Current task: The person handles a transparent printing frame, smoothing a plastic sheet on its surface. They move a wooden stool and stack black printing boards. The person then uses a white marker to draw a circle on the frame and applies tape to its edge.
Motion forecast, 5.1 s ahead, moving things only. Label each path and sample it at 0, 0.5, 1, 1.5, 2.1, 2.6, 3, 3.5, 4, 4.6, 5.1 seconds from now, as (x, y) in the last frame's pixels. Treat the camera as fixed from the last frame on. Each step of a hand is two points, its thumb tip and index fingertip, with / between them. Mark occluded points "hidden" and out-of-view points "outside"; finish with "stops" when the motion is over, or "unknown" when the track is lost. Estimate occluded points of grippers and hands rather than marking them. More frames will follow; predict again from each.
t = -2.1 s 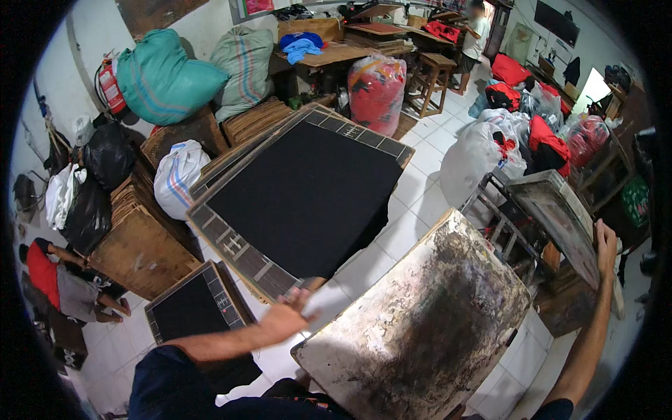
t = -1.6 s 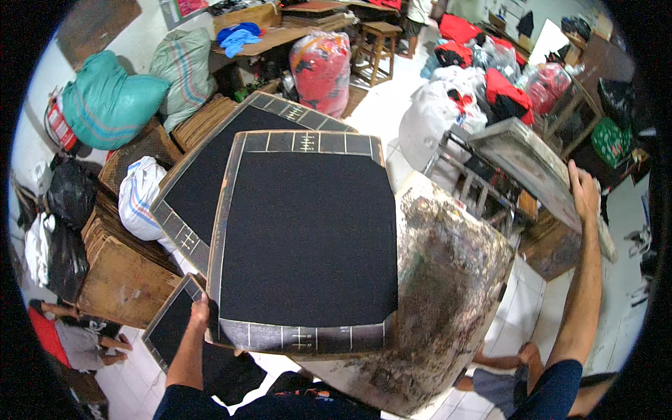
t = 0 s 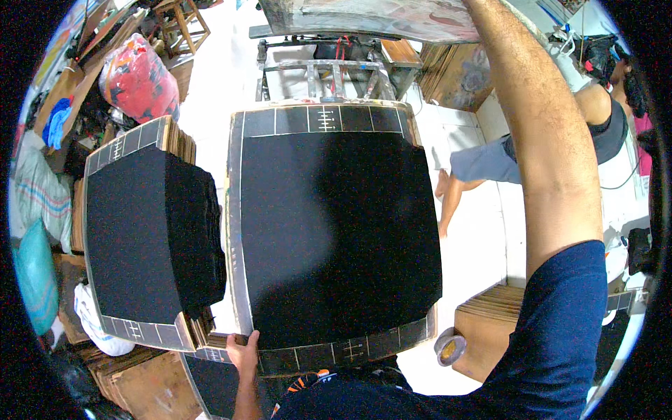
board with black fabric: (334, 237) (331, 230) (330, 244) (335, 241) (304, 256) (310, 249) (318, 241) (320, 240) (330, 241) (332, 233) (289, 229)
screen printing frame: (373, 17) (373, 2) (368, 133) (368, 135) (356, 136) (351, 138) (354, 135) (359, 131) (360, 134) (377, 52) (381, 21)
left hand: (259, 336)/(238, 335) (258, 323)/(238, 325) (236, 313)/(214, 308) (256, 330)/(234, 329) (251, 329)/(237, 327) (236, 329)/(231, 325) (182, 331)/(178, 327) (256, 334)/(252, 322) (250, 318)/(245, 316) (241, 309)/(241, 320) (182, 321)/(189, 330)
right hand: outside outside (348, 207)/(356, 187) (343, 213)/(351, 195) (349, 212)/(354, 193) (361, 206)/(362, 188) (359, 216)/(371, 184) (360, 216)/(368, 181) (341, 213)/(342, 190) (372, 54)/(375, 22) (384, 7)/outside

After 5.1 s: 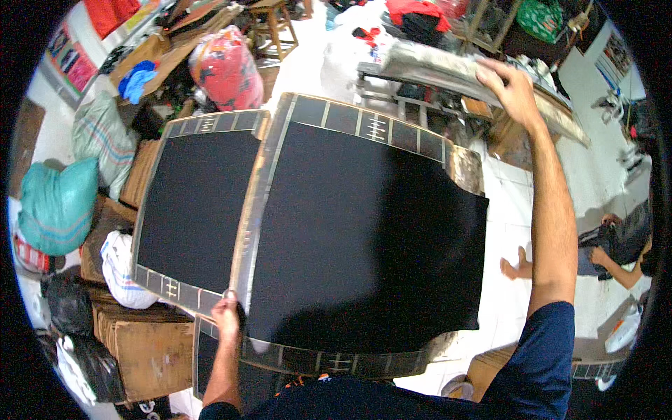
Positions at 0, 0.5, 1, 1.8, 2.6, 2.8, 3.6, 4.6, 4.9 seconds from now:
board with black fabric: (357, 239) (174, 303) (154, 360) (159, 385) (189, 244) (210, 200) (192, 216) stops
board with black fabric: (194, 210) (194, 210) (194, 210) (200, 215) (337, 73) (404, 73) (289, 181) (202, 309) (209, 322)
screen printing frame: (472, 82) (434, 170) (432, 176) (432, 176) (432, 176) (432, 176) hidden (431, 171) (436, 170)
left hand: (230, 293)/(235, 303) (131, 405)/(138, 400) outside outside (129, 334)/(138, 333) (126, 280)/(135, 282) (150, 180)/(174, 184) outside outside
right hand: (480, 75)/(479, 60) (420, 228)/(424, 211) (263, 317)/(273, 309) (226, 281)/(224, 272) (540, 376)/(552, 339) outside outside (420, 229)/(430, 209) (431, 212)/(435, 197)

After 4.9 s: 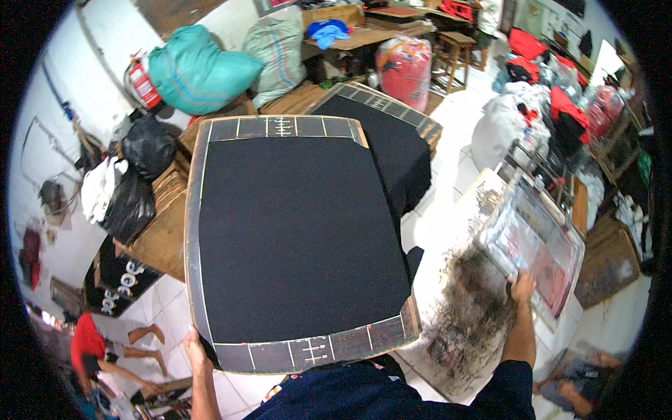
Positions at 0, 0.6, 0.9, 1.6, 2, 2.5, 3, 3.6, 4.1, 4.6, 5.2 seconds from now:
board with black fabric: (299, 241) (407, 296) (463, 325) (441, 303) (444, 295) (451, 291) (451, 288) (444, 300) stops
screen printing frame: (532, 247) (574, 181) (581, 176) (585, 168) (588, 172) (591, 181) (585, 155) (521, 250) (518, 243) stops
left hand: (190, 323)/(202, 327) (259, 297)/(270, 307) (331, 319)/(331, 329) (317, 299)/(309, 305) (319, 291)/(308, 286) (327, 289)/(315, 284) (333, 291)/(318, 281) (302, 275)/(288, 254) (381, 307)/(388, 283) (431, 388)/(451, 378) outside
right hand: (510, 279)/(519, 269) (588, 178)/(586, 172) (593, 162)/(592, 157) (605, 143)/(603, 146) (609, 119)/(609, 126) (612, 108)/(612, 113) (610, 129)/(608, 131) (477, 283)/(488, 274) outside outside unknown

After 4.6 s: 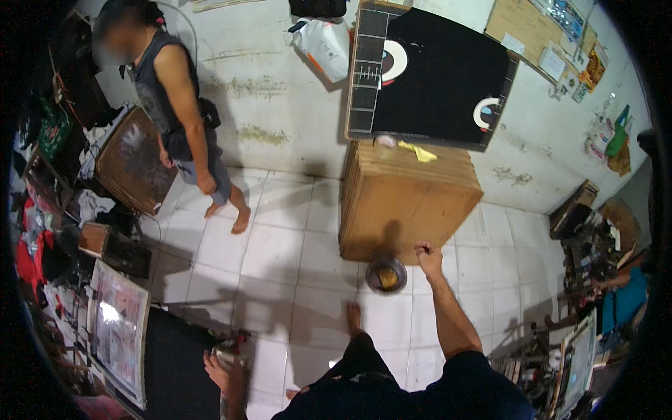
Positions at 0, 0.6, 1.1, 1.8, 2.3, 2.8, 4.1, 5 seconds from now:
board with printed black fabric: (430, 79) (430, 79) (416, 73) (410, 45) (398, 37) (381, 43) hidden hidden
white marker: hidden hidden (372, 26) (371, 26) (348, 32) (316, 111) (108, 281) (110, 295)
black marker cap: hidden hidden hidden hidden hidden (295, 125) (160, 360) (122, 352)
left hand: (233, 360)/(213, 351) (289, 249)/(273, 239) (343, 60)/(345, 52) (361, 35)/(364, 23) (340, 39)/(338, 35) (299, 116)/(283, 112) (156, 359)/(162, 355) (121, 349)/(121, 352)
right hand: (421, 247)/(417, 240) (424, 96)/(423, 88) (428, 17)/(430, 19) (428, 18)/(428, 19) (425, 17)/(425, 13) (305, 134)/(304, 127) (109, 281)/(111, 284) (118, 306)/(113, 305)

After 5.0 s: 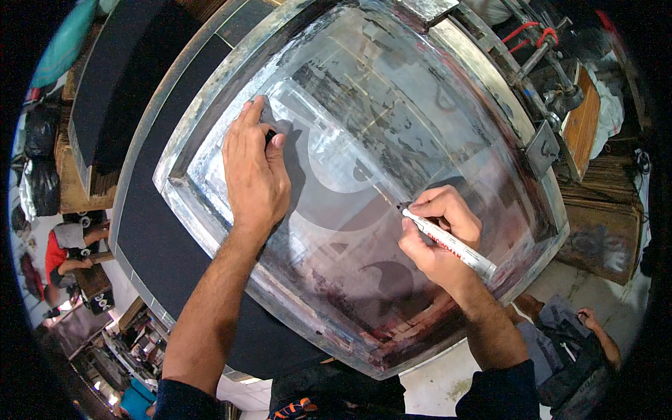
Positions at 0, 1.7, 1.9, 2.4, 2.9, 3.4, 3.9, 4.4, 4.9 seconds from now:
white marker: (447, 241) (441, 241) (441, 242) (441, 242) (441, 242) (441, 242) (399, 167) (348, 95) (337, 97)
left hand: (279, 135)/(271, 131) (278, 136)/(271, 131) (278, 136)/(271, 132) (278, 135)/(271, 131) (279, 136)/(270, 130) (278, 136)/(271, 130) (288, 142)/(277, 132) (304, 155)/(292, 143) (304, 158)/(291, 145)
right hand: (407, 222)/(421, 211) (401, 222)/(414, 211) (401, 221)/(414, 210) (400, 221)/(413, 211) (401, 222)/(413, 212) (403, 223)/(415, 211) (365, 159)/(368, 139) (315, 102)/(320, 85) (309, 103)/(312, 88)

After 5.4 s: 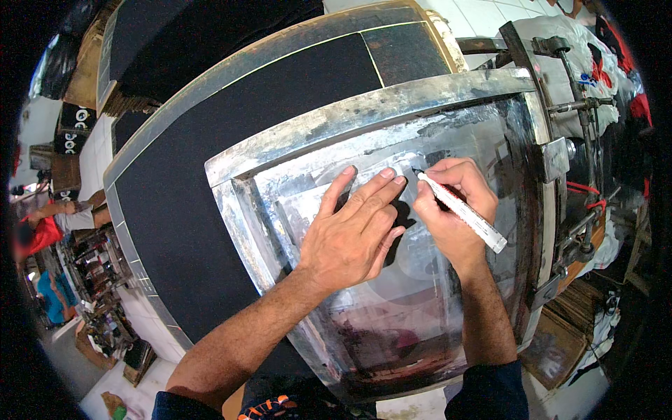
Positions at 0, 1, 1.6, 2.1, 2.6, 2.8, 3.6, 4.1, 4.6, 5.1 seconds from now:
white marker: (460, 210) (463, 212) (487, 274) (460, 258) (458, 255) (472, 262) (472, 265) (466, 296) stops
left hand: (397, 231)/(390, 218) (396, 230)/(392, 216) (388, 224)/(387, 213) (388, 222)/(386, 213) (391, 223)/(387, 212) (389, 222)/(387, 212) (389, 219)/(388, 210) stops
right hand: (420, 186)/(435, 178) (424, 189)/(438, 183) (455, 251)/(467, 246) (428, 231)/(445, 225) (429, 229)/(443, 222) (438, 237)/(454, 231) (439, 243)/(452, 236) (437, 274)/(453, 271) stops

